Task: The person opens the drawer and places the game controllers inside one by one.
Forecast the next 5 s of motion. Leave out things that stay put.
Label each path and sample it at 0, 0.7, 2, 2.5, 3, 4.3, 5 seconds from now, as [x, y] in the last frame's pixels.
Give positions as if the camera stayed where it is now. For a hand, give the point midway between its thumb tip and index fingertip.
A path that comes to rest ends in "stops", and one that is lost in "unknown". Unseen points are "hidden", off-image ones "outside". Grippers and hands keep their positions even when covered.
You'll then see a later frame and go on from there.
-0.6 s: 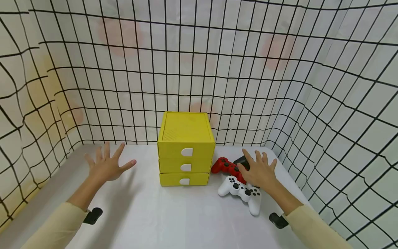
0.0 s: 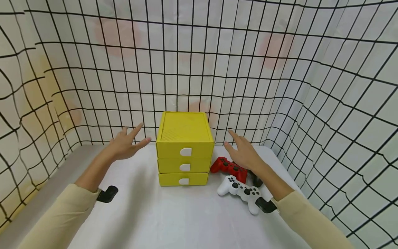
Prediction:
yellow drawer with white handle: [185, 150] [185, 150] [185, 150] [185, 150] [185, 150] [184, 155] [184, 167]
left hand: [150, 131] [169, 132] [168, 134] stops
right hand: [229, 136] [212, 134] [213, 134] [212, 135] [197, 148] [193, 155] [196, 172]

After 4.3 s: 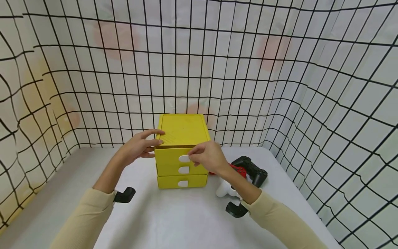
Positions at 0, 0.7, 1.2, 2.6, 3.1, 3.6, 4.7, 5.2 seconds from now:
yellow drawer with white handle: [183, 156] [183, 169] [185, 174] stops
white game controller: [233, 192] [233, 192] [233, 192] [233, 192] [233, 192] [233, 192] [238, 189] [238, 185]
right hand: [192, 156] [194, 174] [196, 180] [235, 168] [247, 181] [248, 189] [244, 192] [247, 185]

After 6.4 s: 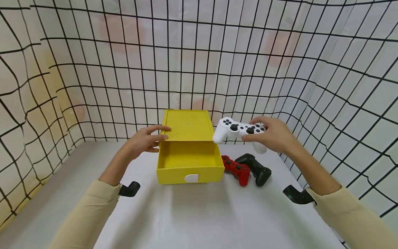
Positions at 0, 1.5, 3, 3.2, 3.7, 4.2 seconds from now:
white game controller: [241, 130] [196, 144] [189, 156] [190, 156] [190, 152] [190, 152]
right hand: [247, 131] [202, 145] [196, 157] [197, 156] [206, 151] [213, 154]

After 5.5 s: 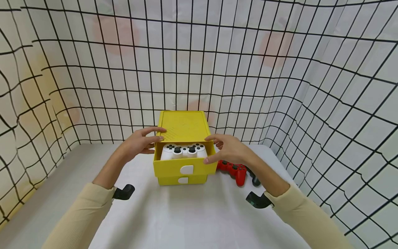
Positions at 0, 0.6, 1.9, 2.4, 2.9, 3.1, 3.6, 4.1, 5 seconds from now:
yellow drawer with white handle: [185, 166] [185, 159] [184, 150] stops
yellow drawer with white handle: [183, 177] [183, 177] [183, 177] [183, 177] [183, 177] [183, 177] [183, 177] [185, 165] [185, 176]
right hand: [207, 150] [206, 147] [206, 142] [207, 143] [197, 157] [194, 161] [190, 164] [190, 165] [192, 180]

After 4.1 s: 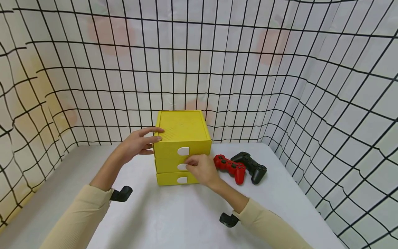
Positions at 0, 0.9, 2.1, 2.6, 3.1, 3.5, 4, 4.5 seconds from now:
yellow drawer with white handle: [182, 165] [182, 177] [184, 187] stops
right hand: [188, 165] [191, 180] [199, 183] [223, 155] [237, 158] [239, 162] [236, 164] [235, 165]

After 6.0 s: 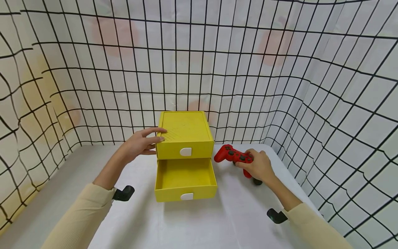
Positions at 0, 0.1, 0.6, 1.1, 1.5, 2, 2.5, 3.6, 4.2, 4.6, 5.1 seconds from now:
red game controller: [234, 156] [235, 155] [238, 154] [235, 158] [223, 164] [209, 165] [196, 167] [183, 171] stops
right hand: [243, 159] [244, 158] [247, 155] [244, 159] [232, 164] [218, 165] [205, 167] [193, 171] stops

